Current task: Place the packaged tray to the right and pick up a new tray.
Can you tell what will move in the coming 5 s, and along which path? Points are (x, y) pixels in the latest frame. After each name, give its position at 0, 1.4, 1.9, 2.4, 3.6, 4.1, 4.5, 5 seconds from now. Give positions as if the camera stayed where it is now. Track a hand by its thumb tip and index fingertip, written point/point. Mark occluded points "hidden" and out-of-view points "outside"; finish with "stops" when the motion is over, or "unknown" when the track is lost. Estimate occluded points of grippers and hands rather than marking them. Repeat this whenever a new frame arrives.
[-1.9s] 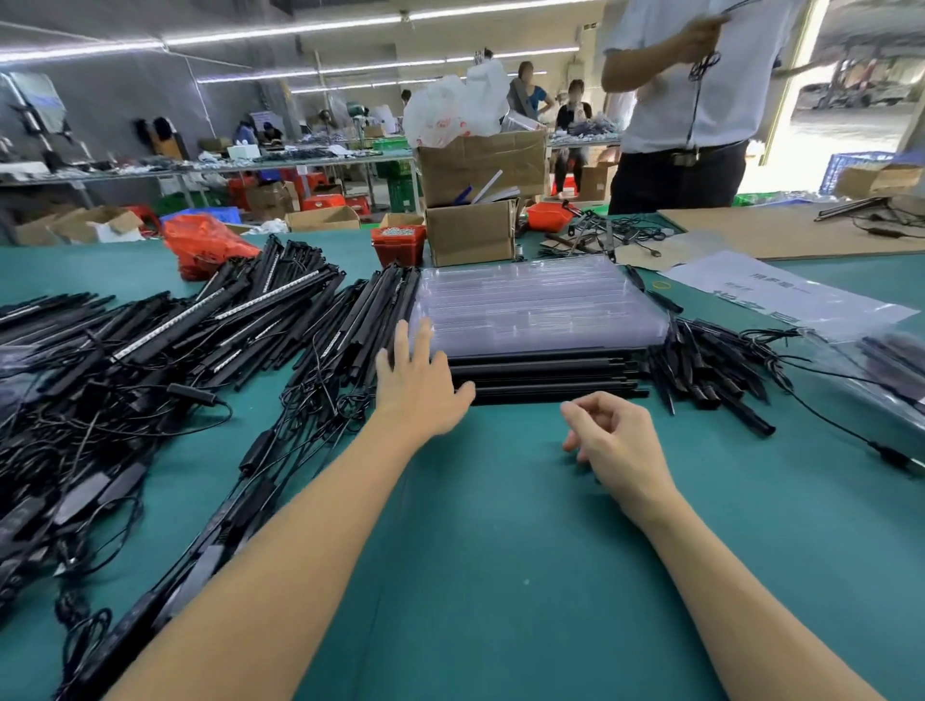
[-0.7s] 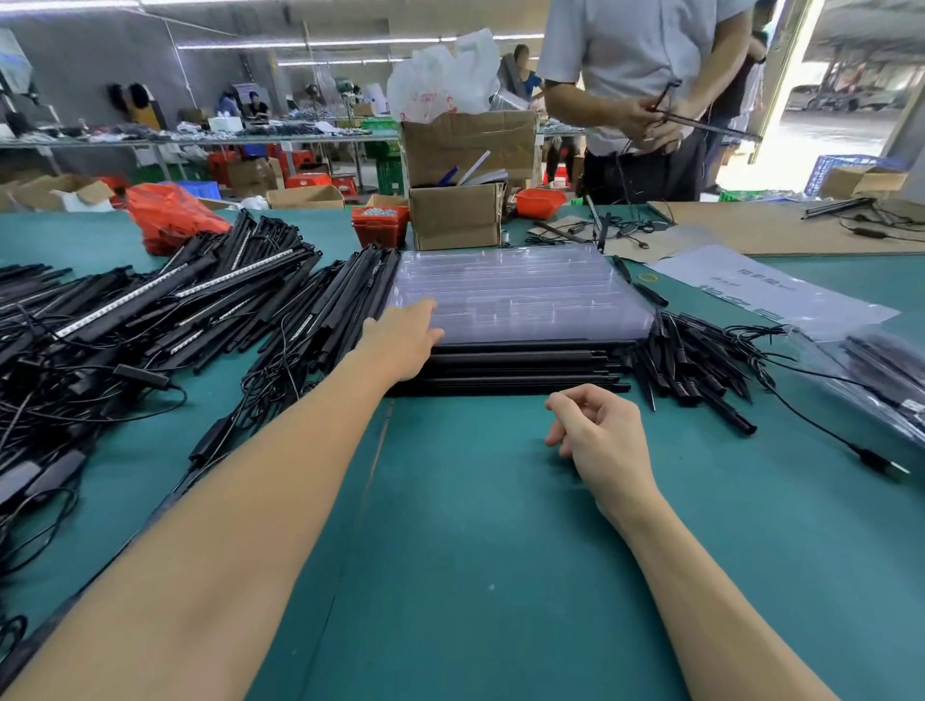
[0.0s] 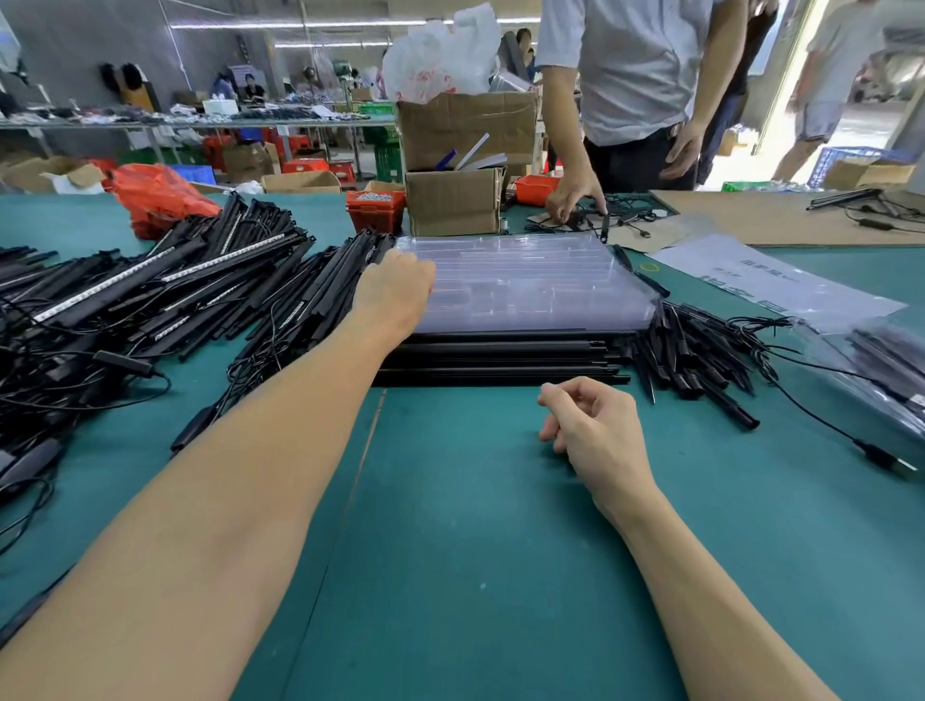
clear plastic blister tray: (523, 280) (703, 345) (597, 499) (579, 522) (502, 520) (513, 511) (521, 508) (521, 508)
long black tube: (499, 379) (499, 379) (499, 379) (499, 379) (471, 381) (474, 370) (498, 451) (500, 511)
left hand: (403, 278)/(418, 282) (525, 397)/(539, 395) (390, 391)/(370, 380) (370, 410)/(365, 403) (388, 407)/(364, 374) (383, 400)/(362, 387) (366, 411)/(366, 378) (387, 415)/(369, 378)
right hand: (546, 390)/(545, 412) (692, 368)/(628, 358) unknown

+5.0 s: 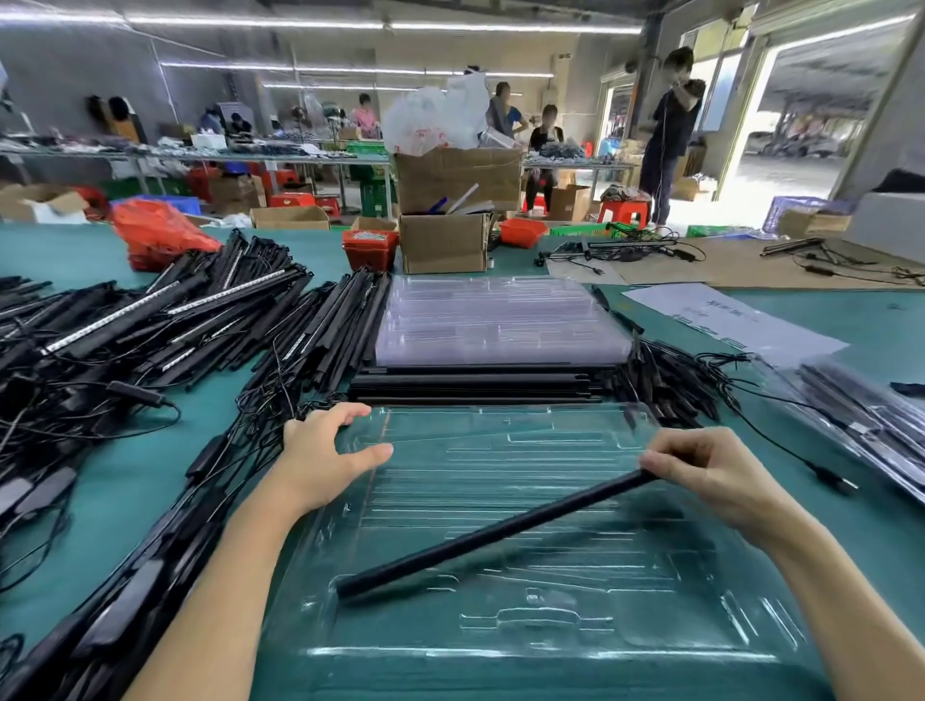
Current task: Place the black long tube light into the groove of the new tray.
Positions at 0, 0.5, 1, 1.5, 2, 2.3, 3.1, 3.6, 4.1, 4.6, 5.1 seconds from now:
long black tube: (499, 530) (492, 514) (502, 541) (490, 531) (508, 510) stops
black pointed stake: hidden hidden hidden hidden hidden hidden (667, 382) (553, 575) (572, 589) (589, 558) (589, 563)
left hand: (389, 443)/(371, 408) (391, 447)/(372, 410) (390, 447)/(371, 409) (389, 447)/(371, 410) (397, 443)/(373, 409) (415, 490)/(376, 387) (404, 455)/(381, 411) (393, 453)/(363, 403) stops
right hand: (633, 460)/(646, 481) (622, 489)/(634, 495) (610, 542)/(615, 516) (593, 523)/(599, 517) (603, 510)/(595, 500) (594, 512)/(585, 518) (699, 403)/(692, 391) (588, 581)/(588, 573) (590, 600)/(583, 578) (590, 559)/(592, 555) (583, 561)/(585, 558)

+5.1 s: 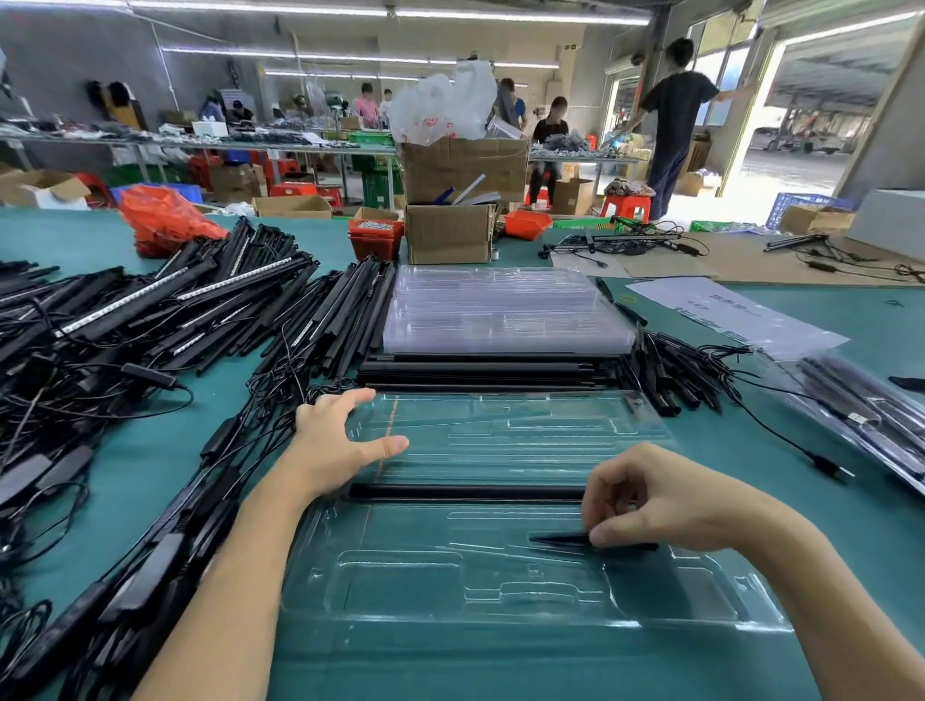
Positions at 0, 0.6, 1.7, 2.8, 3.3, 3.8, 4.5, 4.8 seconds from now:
black pointed stake: (593, 542) (610, 535) stops
black tube light with cable: hidden hidden (335, 298) (335, 297) (338, 298) (176, 197) (369, 205) (502, 282)
left hand: (404, 436)/(374, 387) (312, 382)/(320, 373) (339, 312)/(348, 317) (321, 305)/(320, 296) (339, 312)/(340, 313) (264, 253)/(271, 271) (360, 324)/(368, 324) (413, 404)/(425, 398)
right hand: (587, 540)/(590, 537) (671, 424)/(676, 445) (680, 421)/(674, 447) (680, 415)/(673, 442) (679, 413)/(673, 445) (719, 403)/(701, 439) (730, 394)/(708, 426) (574, 374)/(575, 340)

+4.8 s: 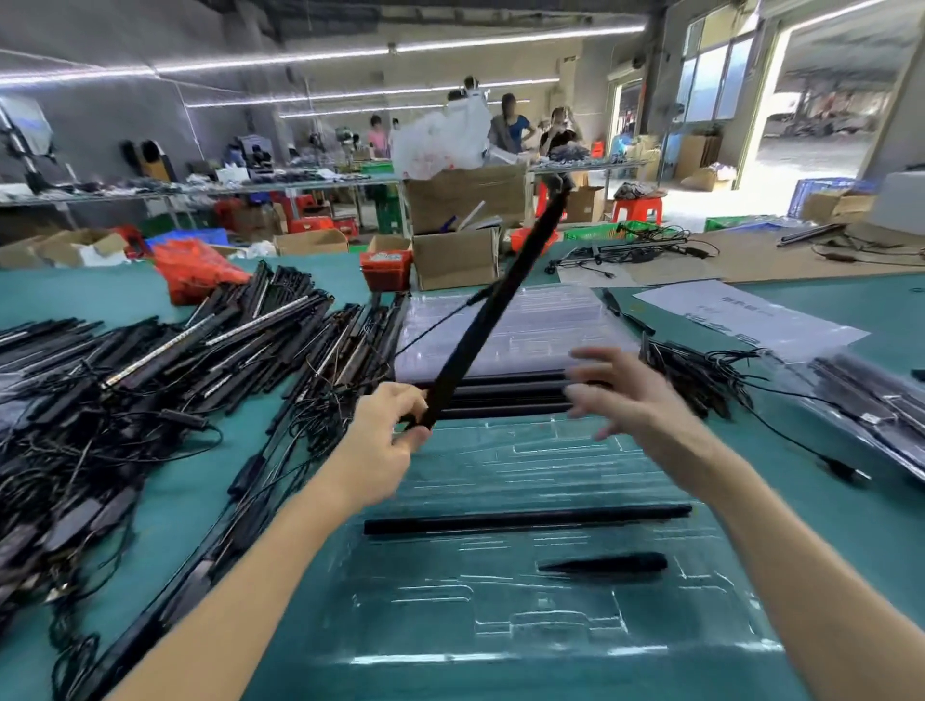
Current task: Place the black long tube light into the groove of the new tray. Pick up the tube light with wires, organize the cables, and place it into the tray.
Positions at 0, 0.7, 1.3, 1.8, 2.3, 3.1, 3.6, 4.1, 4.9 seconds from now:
black tube light with cable: (491, 311) (504, 349) (459, 367) (453, 328) (332, 295) (287, 372) stops
black tube light with cable: hidden hidden hidden hidden hidden (367, 341) (367, 341) (360, 314) (678, 175)
left hand: (418, 430)/(428, 424) (327, 435)/(326, 405) (359, 386)/(361, 374) (393, 378)/(381, 375) (303, 350)/(312, 305) (348, 371)/(355, 318) (378, 376)/(351, 367) (339, 326)/(343, 331) (514, 359)/(509, 371)
right hand: (561, 394)/(566, 360) (463, 365)/(457, 375) (438, 348)/(429, 376) (407, 369)/(410, 376) (452, 462)/(457, 481) (447, 463)/(466, 495) (452, 453)/(472, 496) (447, 456)/(464, 491) (524, 260)/(509, 279)

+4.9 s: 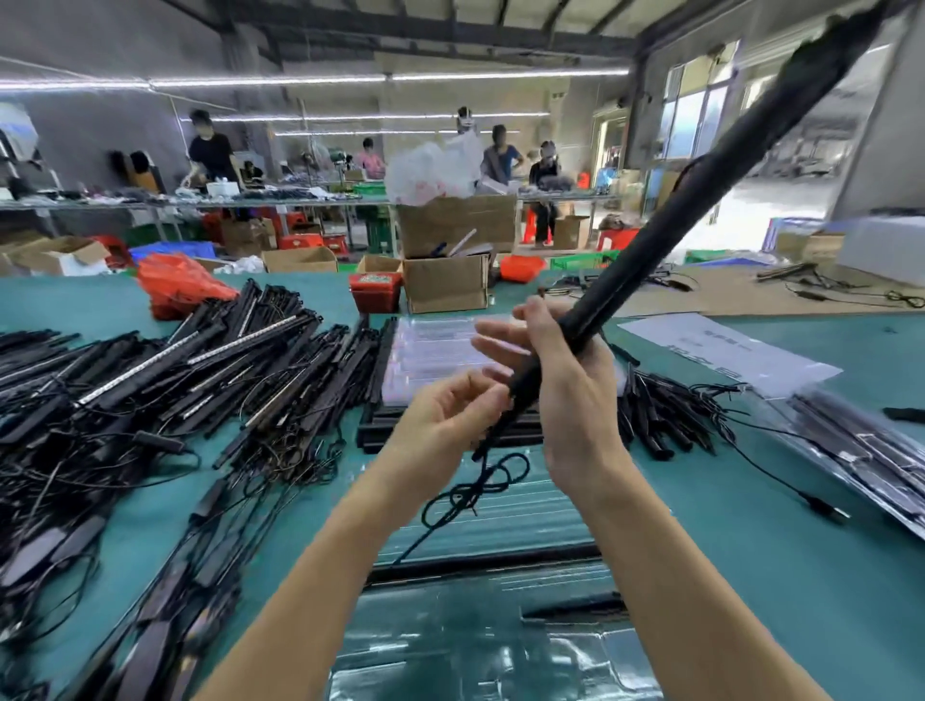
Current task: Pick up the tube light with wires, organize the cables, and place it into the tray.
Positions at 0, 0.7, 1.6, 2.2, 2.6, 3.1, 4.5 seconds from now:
black tube light with cable: (672, 224) (560, 317) (424, 418) (427, 450) (427, 448) (428, 471) (477, 510)
left hand: (512, 395)/(506, 405) (551, 584)/(491, 605) (322, 378)/(333, 384) (308, 431)/(323, 429) (302, 430)/(324, 429) (318, 434)/(327, 433) (349, 483)/(345, 483)
right hand: (526, 299)/(510, 317) (550, 370)/(543, 341) (549, 475)/(561, 458) (580, 515)/(575, 490) (587, 492)/(573, 460) (616, 476)/(593, 431) (619, 317)/(615, 296)

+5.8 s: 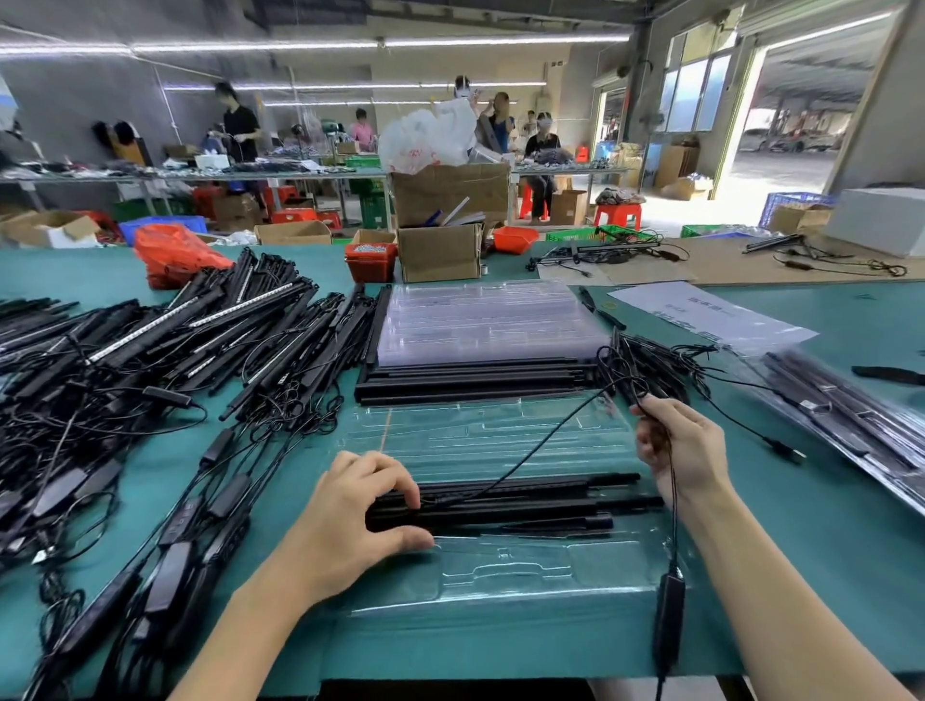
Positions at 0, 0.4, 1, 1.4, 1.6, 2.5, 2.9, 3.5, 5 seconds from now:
left hand: (436, 540)/(418, 508) (425, 530)/(413, 524) (421, 506)/(436, 447) (416, 442)/(401, 419) (419, 450)/(399, 423) (414, 439)/(389, 421) (428, 427)/(405, 417) (432, 439)/(397, 410) (474, 497)/(492, 532)
right hand: (638, 399)/(632, 413) (626, 395)/(611, 422) (605, 410)/(593, 436) (587, 424)/(585, 452) (588, 426)/(587, 454) (602, 418)/(599, 441) (603, 419)/(600, 443) (602, 416)/(597, 442) (576, 364)/(569, 389)

